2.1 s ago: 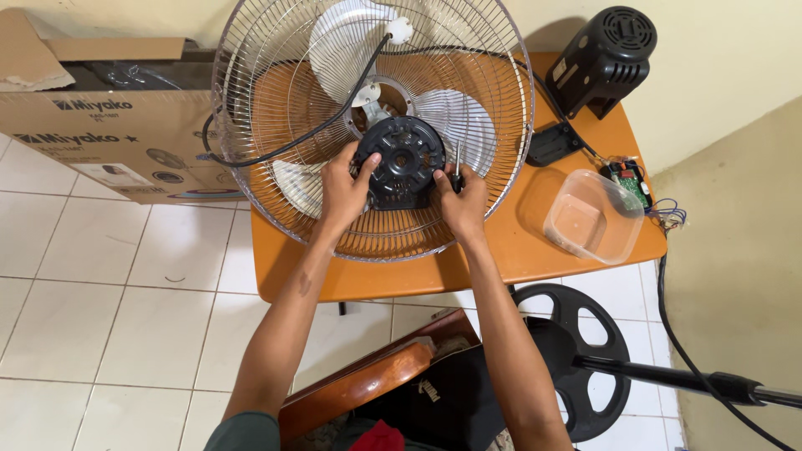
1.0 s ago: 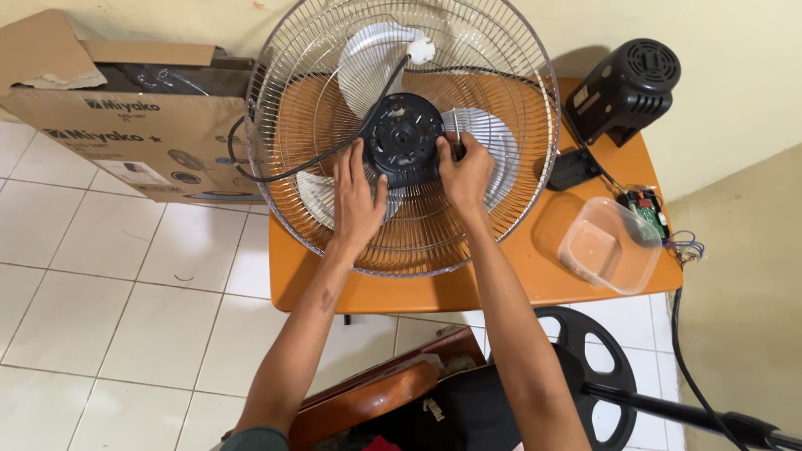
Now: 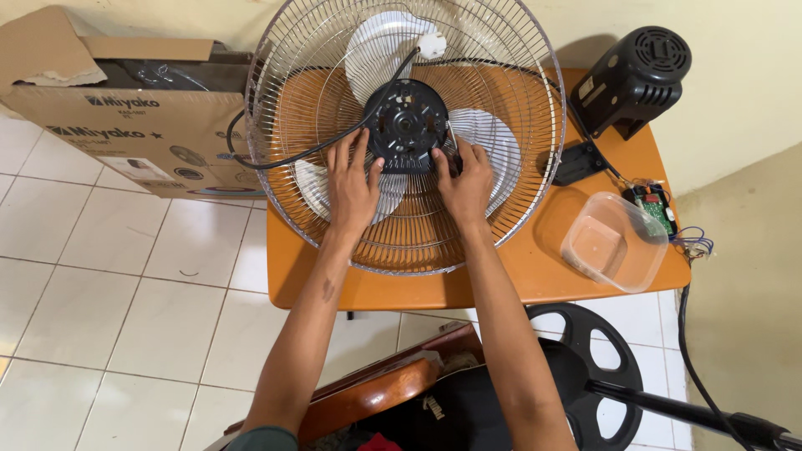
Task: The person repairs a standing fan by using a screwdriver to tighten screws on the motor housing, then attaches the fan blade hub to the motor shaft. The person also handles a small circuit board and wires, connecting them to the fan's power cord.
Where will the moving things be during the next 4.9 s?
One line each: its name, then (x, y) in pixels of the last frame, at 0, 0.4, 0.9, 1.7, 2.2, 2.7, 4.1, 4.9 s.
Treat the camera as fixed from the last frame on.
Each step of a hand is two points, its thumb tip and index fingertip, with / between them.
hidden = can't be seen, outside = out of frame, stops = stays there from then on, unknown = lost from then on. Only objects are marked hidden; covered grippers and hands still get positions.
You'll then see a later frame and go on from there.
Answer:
round black motor cover plate: (406, 125) (407, 126) (405, 125) (405, 123) (406, 123) (406, 122) (409, 125) (475, 114)
black-handled screwdriver: (455, 153) (457, 155) (454, 155) (455, 151) (456, 151) (455, 150) (460, 147) (528, 147)
left hand: (383, 159)/(364, 133) (381, 159)/(368, 136) (378, 160)/(363, 134) (386, 165)/(368, 138) (387, 164)/(367, 137) (392, 176)/(365, 135) (391, 167)/(381, 148) (429, 149)/(414, 99)
right hand: (436, 152)/(452, 135) (438, 152)/(453, 137) (433, 153)/(451, 134) (421, 165)/(456, 138) (421, 165)/(455, 138) (425, 173)/(458, 137) (436, 150)/(454, 145) (502, 145)/(503, 139)

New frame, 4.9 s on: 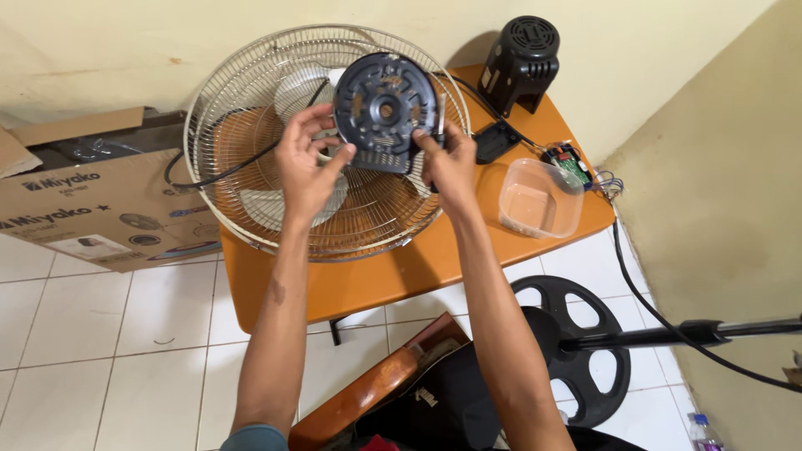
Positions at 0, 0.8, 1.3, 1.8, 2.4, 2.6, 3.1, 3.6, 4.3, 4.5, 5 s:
round black motor cover plate: (386, 110) (493, 221) (484, 236) (475, 233) (469, 230) (463, 228) stops
black-handled screwdriver: (440, 129) (599, 234) (594, 228) (557, 247) (505, 234) (497, 226) (491, 226) (498, 233) (508, 240) stops
clear plastic container with screws: (541, 199) (541, 199) (540, 190) (533, 179) (533, 179) (533, 179) (533, 179) (533, 179) (532, 180) (550, 183) (610, 266)
left hand: (354, 147)/(329, 108) (466, 209)/(467, 199) (458, 222)/(460, 211) (448, 217)/(449, 199) (453, 239)/(454, 213) (459, 242)/(464, 220) (451, 245)/(462, 220) (446, 241)/(460, 221) (488, 228)/(494, 206) (494, 224)/(491, 197) (545, 269)/(549, 241)
right hand: (417, 132)/(418, 128) (566, 219)/(578, 229) (561, 215)/(550, 234) (524, 236)/(527, 245) (494, 242)/(502, 225) (491, 239)/(496, 216) (482, 232)/(491, 218) (481, 237)/(495, 223) (549, 211)/(550, 210) (570, 222)/(571, 218) (631, 323)/(639, 311)

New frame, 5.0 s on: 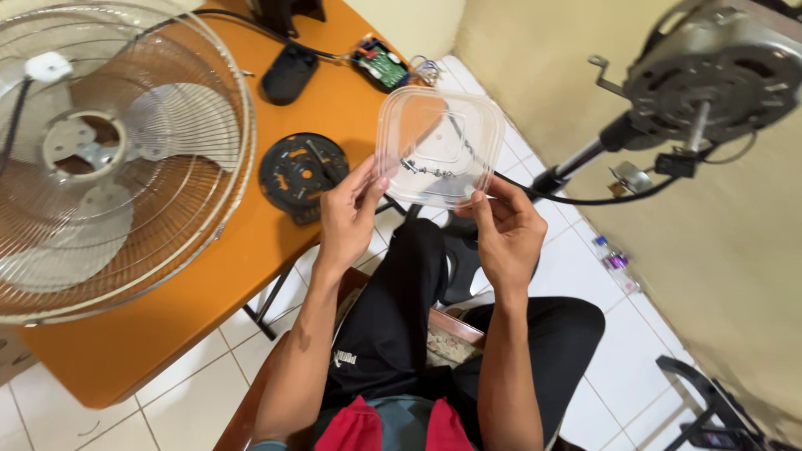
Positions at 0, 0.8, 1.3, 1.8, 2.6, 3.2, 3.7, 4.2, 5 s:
black-handled screwdriver: (325, 167) (325, 167) (325, 167) (325, 167) (304, 192) (179, 151) (33, 221) (66, 172) (433, 58)
clear plastic container with screws: (439, 147) (424, 126) (369, 119) (347, 109) (317, 125) (305, 65) (144, 152) (136, 170) (136, 170)
left hand: (384, 178)/(379, 149) (377, 164)/(367, 135) (321, 152)/(315, 131) (320, 163)/(294, 133) (310, 200)/(305, 183) (249, 169)/(229, 157) (117, 214)/(128, 224) (184, 196)/(178, 181) (358, 88)/(361, 36)
right hand: (476, 192)/(481, 177) (468, 164)/(469, 151) (413, 145)/(418, 133) (383, 137)/(391, 137) (359, 153)/(365, 150) (370, 102)/(376, 100) (217, 155)/(220, 153) (244, 152)/(244, 151) (427, 79)/(435, 64)

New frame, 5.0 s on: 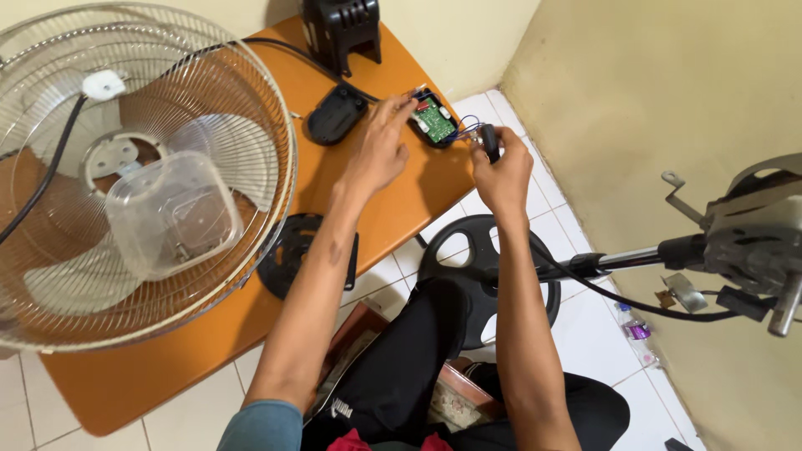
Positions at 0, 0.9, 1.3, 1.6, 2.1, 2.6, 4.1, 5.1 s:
black-handled screwdriver: (490, 143) (480, 168) (478, 188) (465, 195) (439, 205) (450, 210) (543, 265) (585, 321)
green circuit board in black housing with wires: (432, 119) (425, 164) (419, 192) (413, 200) (411, 209) (412, 211) (509, 238) (543, 289)
left hand: (403, 146)/(415, 97) (411, 194)/(423, 126) (396, 200)/(412, 142) (394, 192)/(405, 153) (394, 196)/(404, 178) (396, 192)/(408, 177) (500, 220)/(513, 202) (517, 264)/(533, 241)
right hand: (475, 147)/(485, 132) (456, 180)/(470, 154) (447, 202)/(461, 185) (438, 207)/(446, 189) (413, 212)/(425, 194) (426, 210)/(437, 200) (517, 246)/(529, 251) (548, 294)/(570, 271)

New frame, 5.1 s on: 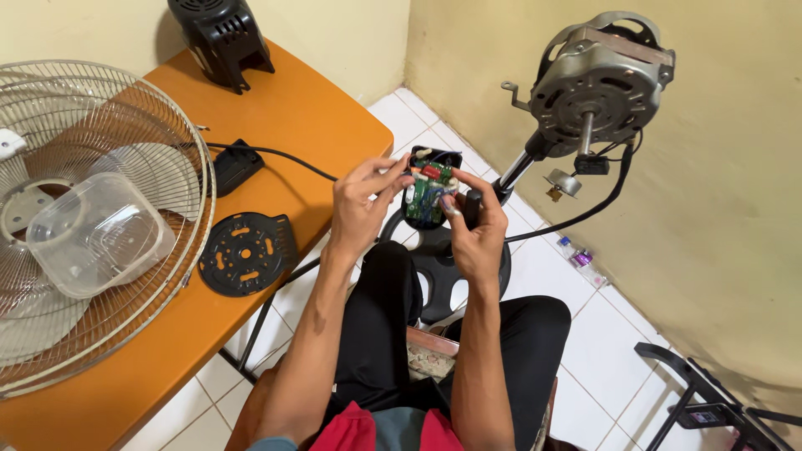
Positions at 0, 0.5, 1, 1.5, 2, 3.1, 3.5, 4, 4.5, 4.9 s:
black-handled screwdriver: (472, 207) (470, 183) (474, 189) (469, 198) (459, 197) (464, 187) (460, 200) (452, 209) (473, 201) (484, 186)
green circuit board in black housing with wires: (430, 189) (430, 163) (428, 170) (424, 170) (420, 177) (419, 179) (409, 169) (404, 155) (406, 167) (406, 179)
left hand: (407, 177)/(410, 153) (412, 158)/(419, 142) (417, 161)/(403, 126) (415, 166)/(417, 127) (412, 168)/(422, 149) (421, 186)/(419, 160) (411, 167)/(405, 149) (401, 155)/(396, 141) (402, 164)/(401, 148) (404, 177)/(409, 165)
right hand: (444, 198)/(453, 173) (446, 175)/(453, 148) (448, 182)/(447, 160) (446, 190)/(447, 164) (443, 192)/(439, 165) (423, 185)/(447, 155) (432, 199)/(440, 169) (423, 203)/(425, 196) (445, 192)/(452, 179) (455, 180)/(458, 169)

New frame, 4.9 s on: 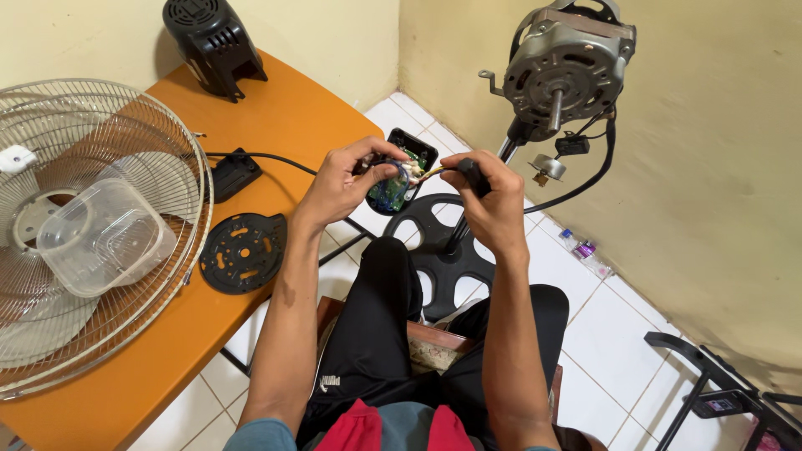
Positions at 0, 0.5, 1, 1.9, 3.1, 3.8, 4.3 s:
black-handled screwdriver: (474, 177) (471, 172) (475, 190) (473, 184) (451, 180) (459, 180) (460, 173)
green circuit board in black housing with wires: (400, 173) (396, 184) (395, 192) (389, 199) (397, 196) (407, 197) (407, 198)
left hand: (398, 171)/(402, 160) (400, 178)/(403, 170) (399, 188)/(406, 178) (397, 197)/(404, 185) (385, 172)/(398, 161) (371, 189)/(384, 161) (367, 192)/(379, 166)
right hand: (446, 172)/(448, 161) (446, 174)/(441, 162) (444, 199)/(443, 177) (440, 196)/(436, 190) (418, 185)/(411, 165) (430, 176)/(426, 176) (433, 170)/(426, 174)

